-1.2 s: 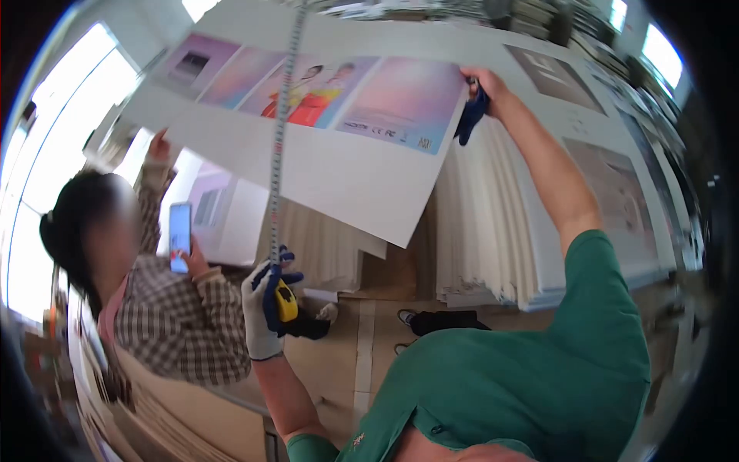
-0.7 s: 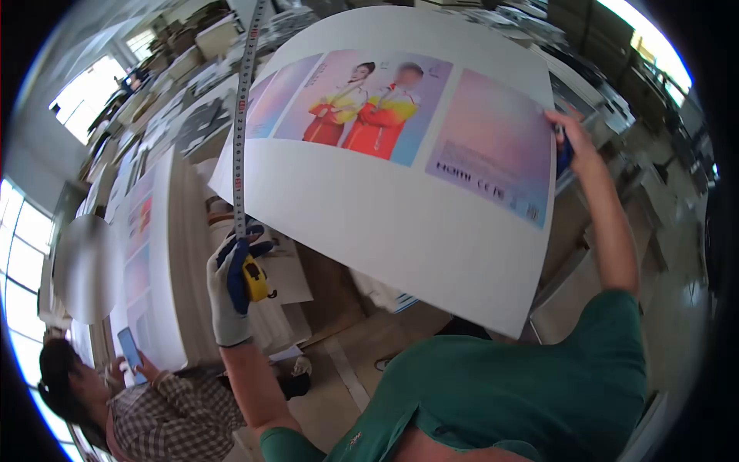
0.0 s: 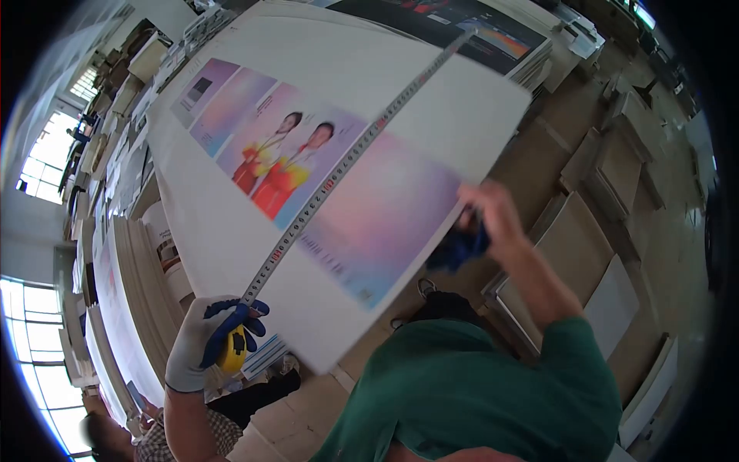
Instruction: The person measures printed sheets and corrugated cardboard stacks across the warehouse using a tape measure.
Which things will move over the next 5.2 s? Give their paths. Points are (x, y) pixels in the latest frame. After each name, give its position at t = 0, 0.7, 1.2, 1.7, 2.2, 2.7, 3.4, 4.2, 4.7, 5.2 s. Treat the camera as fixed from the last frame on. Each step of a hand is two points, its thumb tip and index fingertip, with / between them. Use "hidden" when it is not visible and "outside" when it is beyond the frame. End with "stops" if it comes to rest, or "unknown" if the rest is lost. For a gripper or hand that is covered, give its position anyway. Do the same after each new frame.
white sheet with pink and purple printed panels: (289, 156) (289, 168) (290, 184) stops
yellow tape measure: (233, 349) (254, 413) (268, 422) (252, 429) (261, 422) (269, 428) (271, 421) (266, 418) (258, 452) (435, 401)
loose blue work glove: (460, 243) (526, 242) (521, 243) (582, 140) (570, 155) (559, 154) (550, 162) (556, 159) (547, 184) (562, 195)
left hand: (244, 305)/(258, 313) (265, 386)/(276, 387) (273, 392)/(278, 394) (261, 406)/(259, 401) (266, 397)/(268, 405) (274, 407)/(285, 396) (276, 399)/(288, 387) (274, 399)/(286, 385) (262, 431)/(266, 415) (437, 367)/(431, 338)
right hand: (466, 184)/(466, 194) (522, 176)/(518, 193) (524, 177)/(511, 192) (541, 78)/(540, 88) (539, 103)/(533, 97) (533, 105)/(524, 106) (531, 108)/(522, 103) (540, 114)/(531, 109) (530, 138)/(515, 126) (541, 156)/(531, 148)

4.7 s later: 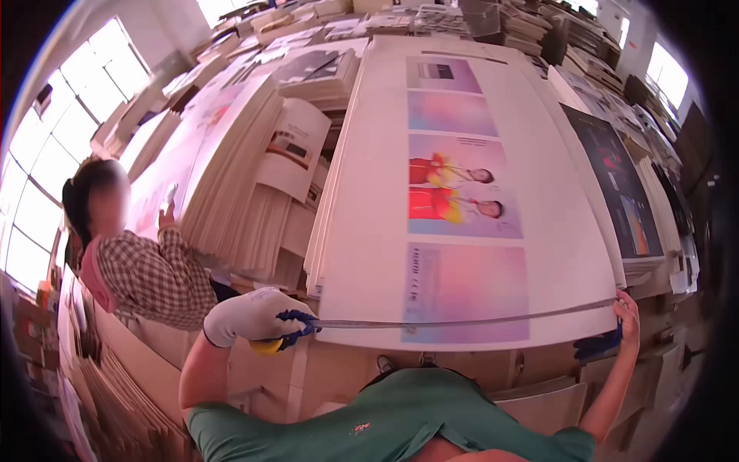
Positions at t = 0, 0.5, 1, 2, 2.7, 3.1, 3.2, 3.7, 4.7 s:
yellow tape measure: (271, 343) (451, 413) (549, 392) (674, 308) (695, 291) (702, 284) (706, 283) hidden hidden
loose blue work glove: (599, 343) (599, 358) (622, 390) (644, 385) (670, 361) (678, 353) (681, 351) (693, 343) hidden
left hand: (302, 331)/(315, 322) (473, 390)/(484, 368) (559, 377)/(564, 369) (677, 307)/(676, 309) (697, 291)/(695, 294) (703, 282)/(702, 285) unknown
right hand: (614, 305)/(612, 292) (610, 323)/(608, 313) (626, 367)/(624, 364) (651, 377)/(648, 379) (673, 358)/(672, 358) (679, 351)/(678, 352) (680, 350)/(680, 351) (693, 342)/(693, 342) unknown

